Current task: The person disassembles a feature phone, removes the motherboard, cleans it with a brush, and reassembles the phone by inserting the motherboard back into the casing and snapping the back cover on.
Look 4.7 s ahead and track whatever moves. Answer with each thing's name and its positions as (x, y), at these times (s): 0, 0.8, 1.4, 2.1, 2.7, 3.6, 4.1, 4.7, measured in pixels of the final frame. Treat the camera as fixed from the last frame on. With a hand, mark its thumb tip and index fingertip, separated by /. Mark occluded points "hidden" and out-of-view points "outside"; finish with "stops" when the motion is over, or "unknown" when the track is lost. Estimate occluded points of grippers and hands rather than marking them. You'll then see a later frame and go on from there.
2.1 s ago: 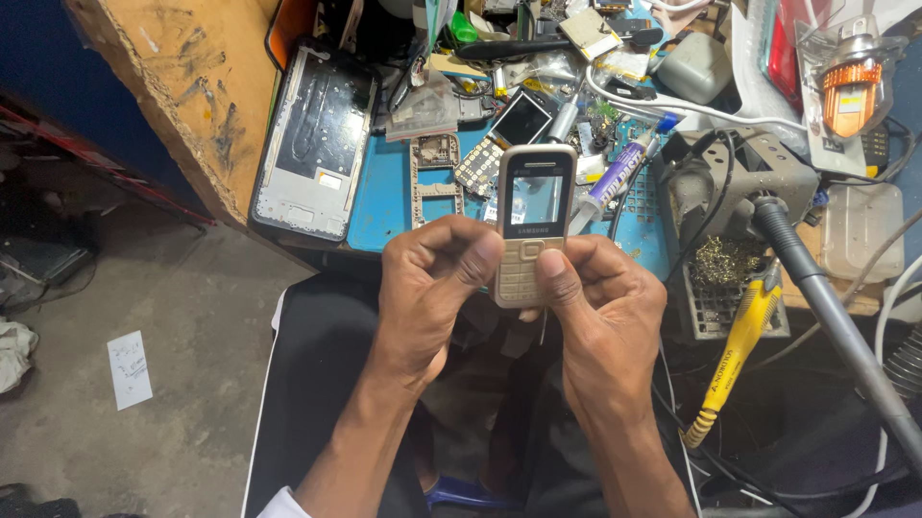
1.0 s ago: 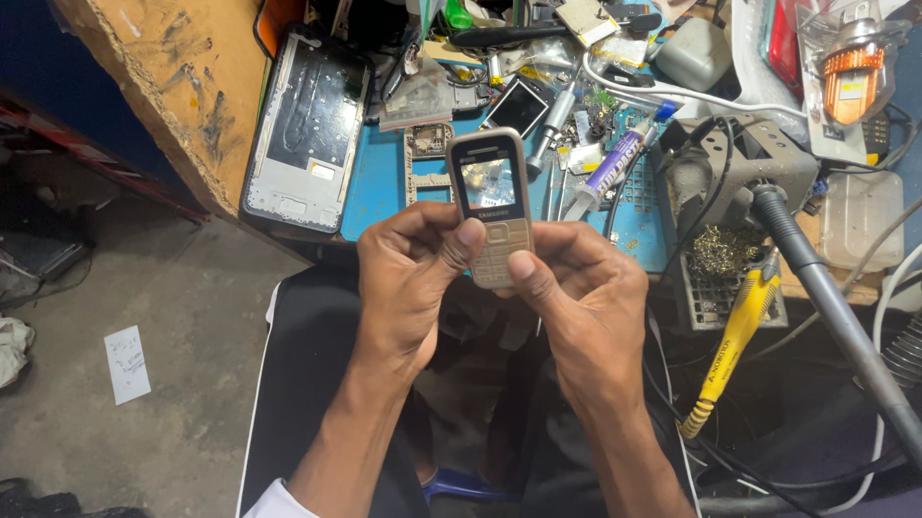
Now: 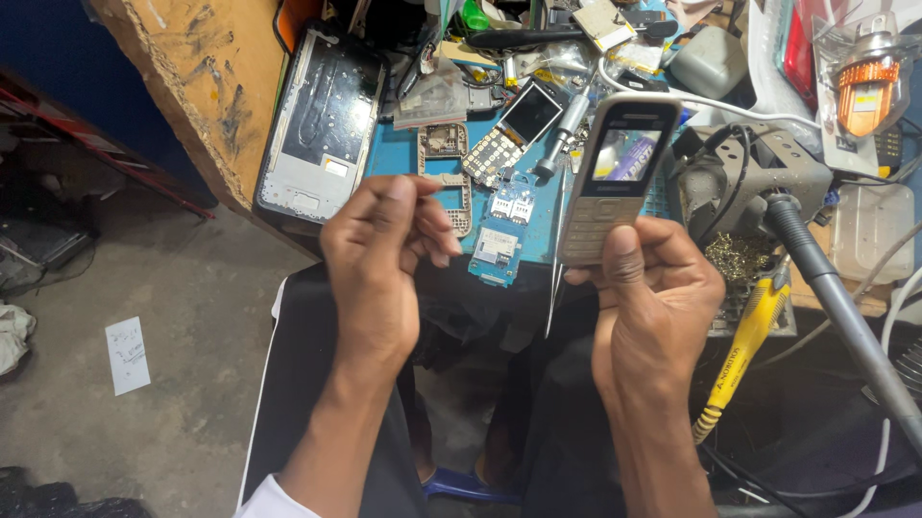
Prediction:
gold phone front casing with keypad: (617, 181) (549, 221) (535, 199) (569, 216) (613, 195) (447, 225) (401, 216) (379, 205)
left hand: (398, 185)/(432, 192) (519, 250)/(521, 250) (516, 243)/(513, 228) (536, 261)/(536, 241) (425, 192)/(452, 187) (453, 238)/(432, 164) (364, 215)/(395, 153) (332, 205)/(382, 141)
right hand: (623, 235)/(617, 227) (571, 246)/(559, 243) (568, 248)/(551, 236) (598, 242)/(579, 243) (635, 228)/(618, 227) (458, 282)/(470, 247) (559, 250)/(552, 233) (458, 340)/(434, 330)

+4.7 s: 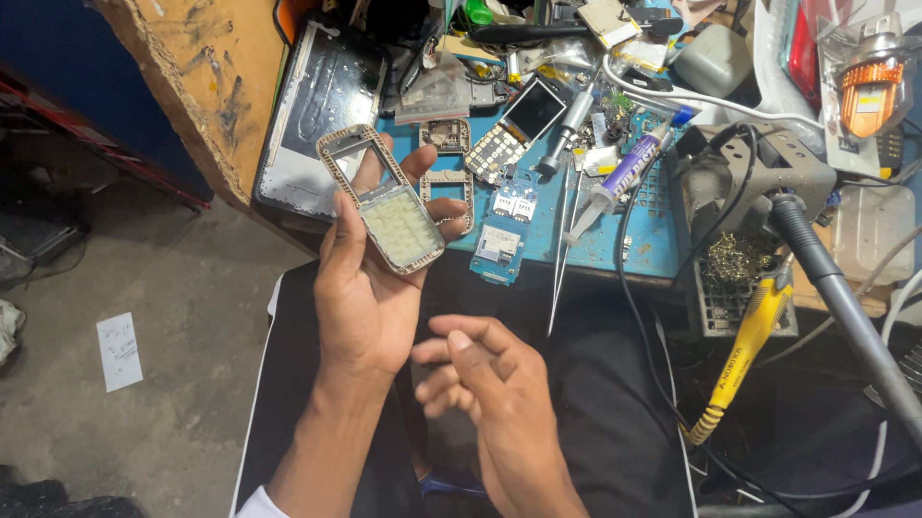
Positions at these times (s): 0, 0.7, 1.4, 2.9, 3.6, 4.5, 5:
gold phone front casing with keypad: (380, 199) (402, 203) (403, 203) (391, 212) (377, 217) (391, 230) (390, 227)
blue phone motherboard: (506, 226) (504, 230) (510, 228) (509, 231) (472, 247) (443, 255) (445, 252)
left hand: (334, 197)/(383, 134) (354, 200)/(408, 150) (357, 198)/(410, 152) (346, 199)/(408, 157) (404, 208)/(397, 174) (393, 212)/(408, 186) (388, 209)/(406, 180)
right hand: (458, 335)/(433, 325) (493, 287)/(493, 274) (508, 282)/(506, 271) (501, 286)/(503, 272) (470, 312)/(465, 293) (439, 325)/(436, 308) (451, 320)/(447, 304)

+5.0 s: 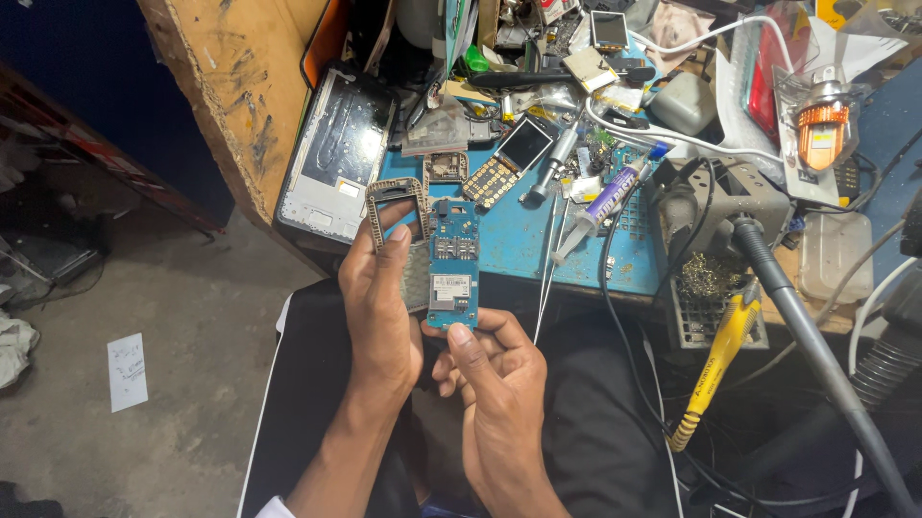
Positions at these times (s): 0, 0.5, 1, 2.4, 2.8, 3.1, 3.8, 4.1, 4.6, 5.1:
gold phone front casing with keypad: (402, 245) (417, 226) (412, 226) (427, 240) (425, 238) (431, 240) (448, 245) (460, 253) (484, 268) (492, 273)
blue phone motherboard: (454, 266) (467, 258) (468, 256) (474, 259) (475, 259) (487, 260) (500, 276) (504, 285) (508, 279) (502, 273)
left hand: (402, 228)/(417, 203) (421, 209)/(437, 182) (413, 211)/(429, 185) (429, 244)/(452, 193) (429, 241)/(452, 194) (440, 234)/(459, 189) (462, 243)/(475, 199) (472, 248)/(487, 212) (443, 236)/(516, 229) (452, 241)/(518, 224)
right hand: (457, 330)/(452, 317) (466, 322)/(463, 309) (474, 317)/(474, 304) (499, 315)/(499, 291) (504, 316)/(500, 292) (520, 314)/(520, 280) (522, 341)/(510, 267) (517, 352)/(511, 268) (518, 344)/(514, 263) (519, 335)/(514, 270)

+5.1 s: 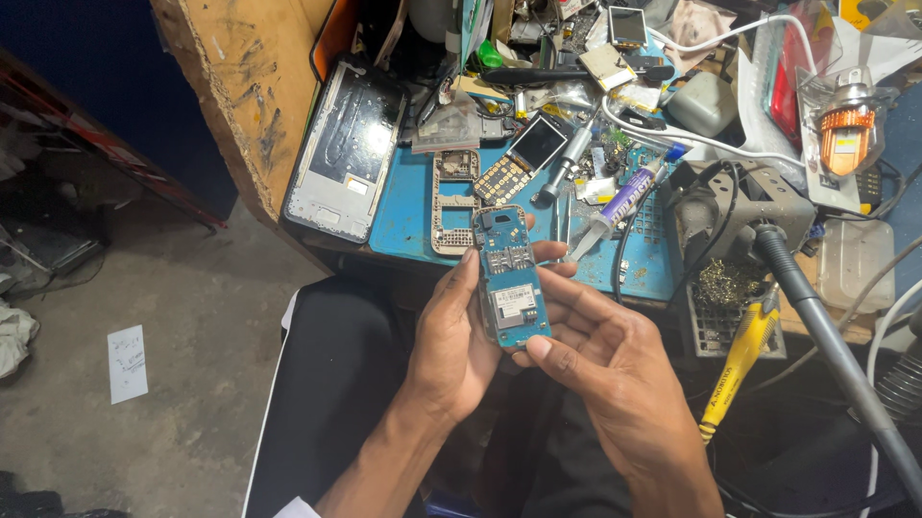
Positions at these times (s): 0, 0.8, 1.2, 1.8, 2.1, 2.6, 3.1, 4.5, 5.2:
left hand: (463, 244)/(530, 228) (477, 255)/(522, 219) (482, 258)/(525, 233) (483, 257)/(524, 227) (484, 259)/(520, 218) (478, 261)/(521, 221) (474, 258)/(520, 216) (488, 278)/(521, 244) (477, 282)/(511, 226)
right hand: (530, 343)/(525, 275) (552, 327)/(555, 285) (555, 322)/(558, 283) (557, 326)/(557, 286) (551, 325)/(553, 284) (550, 322)/(556, 283) (548, 323)/(553, 284) (511, 354)/(549, 274) (516, 339)/(546, 287)

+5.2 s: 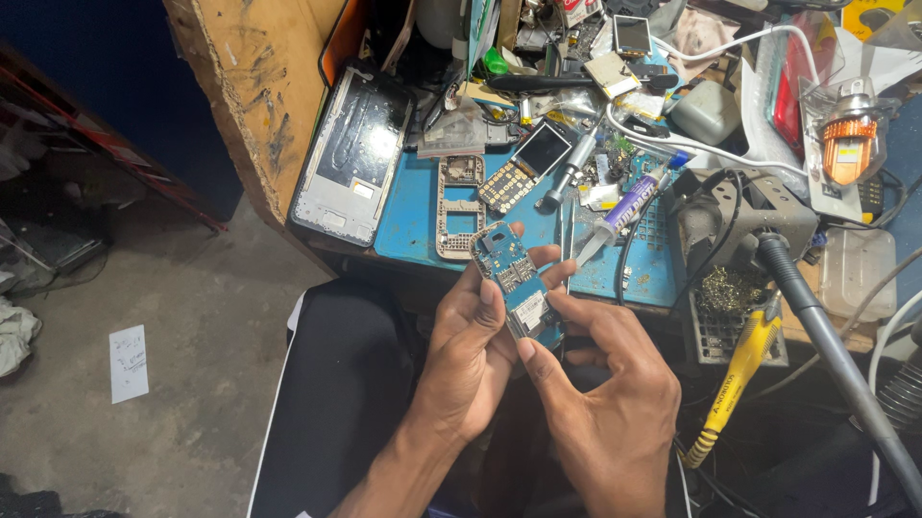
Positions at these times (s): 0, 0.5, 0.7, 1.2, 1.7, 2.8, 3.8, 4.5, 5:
gold phone front casing with keypad: (513, 288) (504, 284) (501, 284) (528, 271) (536, 271) (509, 282) (541, 288) (535, 292) (515, 299)
blue phone motherboard: (520, 286) (513, 282) (511, 283) hidden hidden (511, 282) (541, 287) (535, 290) (515, 299)
left hand: (488, 286)/(520, 230) (492, 287)/(508, 228) (505, 284)/(506, 232) (531, 290)/(505, 212) (499, 263)/(517, 211) (458, 262)/(514, 220) (502, 289)/(545, 241) (487, 282)/(550, 244) (494, 274)/(533, 246)
right hand: (525, 344)/(555, 292) (515, 340)/(540, 294) (510, 350)/(531, 295) (546, 338)/(539, 298) (546, 336)/(551, 288) (508, 342)/(544, 282) (534, 313)/(562, 263) (518, 313)/(536, 273) (545, 310)/(568, 274)

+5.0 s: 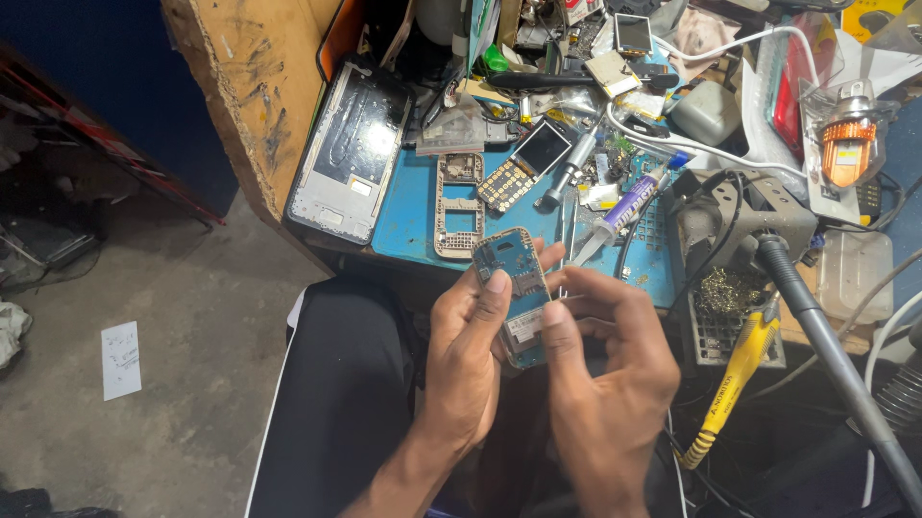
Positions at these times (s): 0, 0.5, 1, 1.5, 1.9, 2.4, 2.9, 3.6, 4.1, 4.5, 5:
gold phone front casing with keypad: (517, 298) (527, 314) (514, 321) (488, 303) (494, 303) (498, 304) (485, 295) (488, 285) (498, 289) (486, 288) (474, 284)
blue phone motherboard: (517, 298) (527, 314) (514, 321) (488, 303) (494, 303) (498, 304) (485, 295) (488, 285) (498, 289) (486, 288) (474, 284)
left hand: (496, 272)/(535, 245) (516, 282)/(544, 248) (505, 276)/(539, 274) (474, 255)/(502, 239) (483, 253)/(514, 242) (484, 249)/(512, 240) (464, 246)/(497, 238) (503, 269)/(500, 225) (507, 274)/(510, 231) (488, 265)/(492, 210) (470, 252)/(478, 206)
right hand: (547, 309)/(571, 274) (549, 313)/(556, 290) (533, 321)/(541, 298) (528, 332)/(522, 293) (519, 338)/(517, 304) (518, 336)/(518, 303) (512, 342)/(510, 295) (527, 323)/(516, 291) (527, 323)/(523, 295) (513, 321)/(510, 287) (495, 327)/(498, 287)

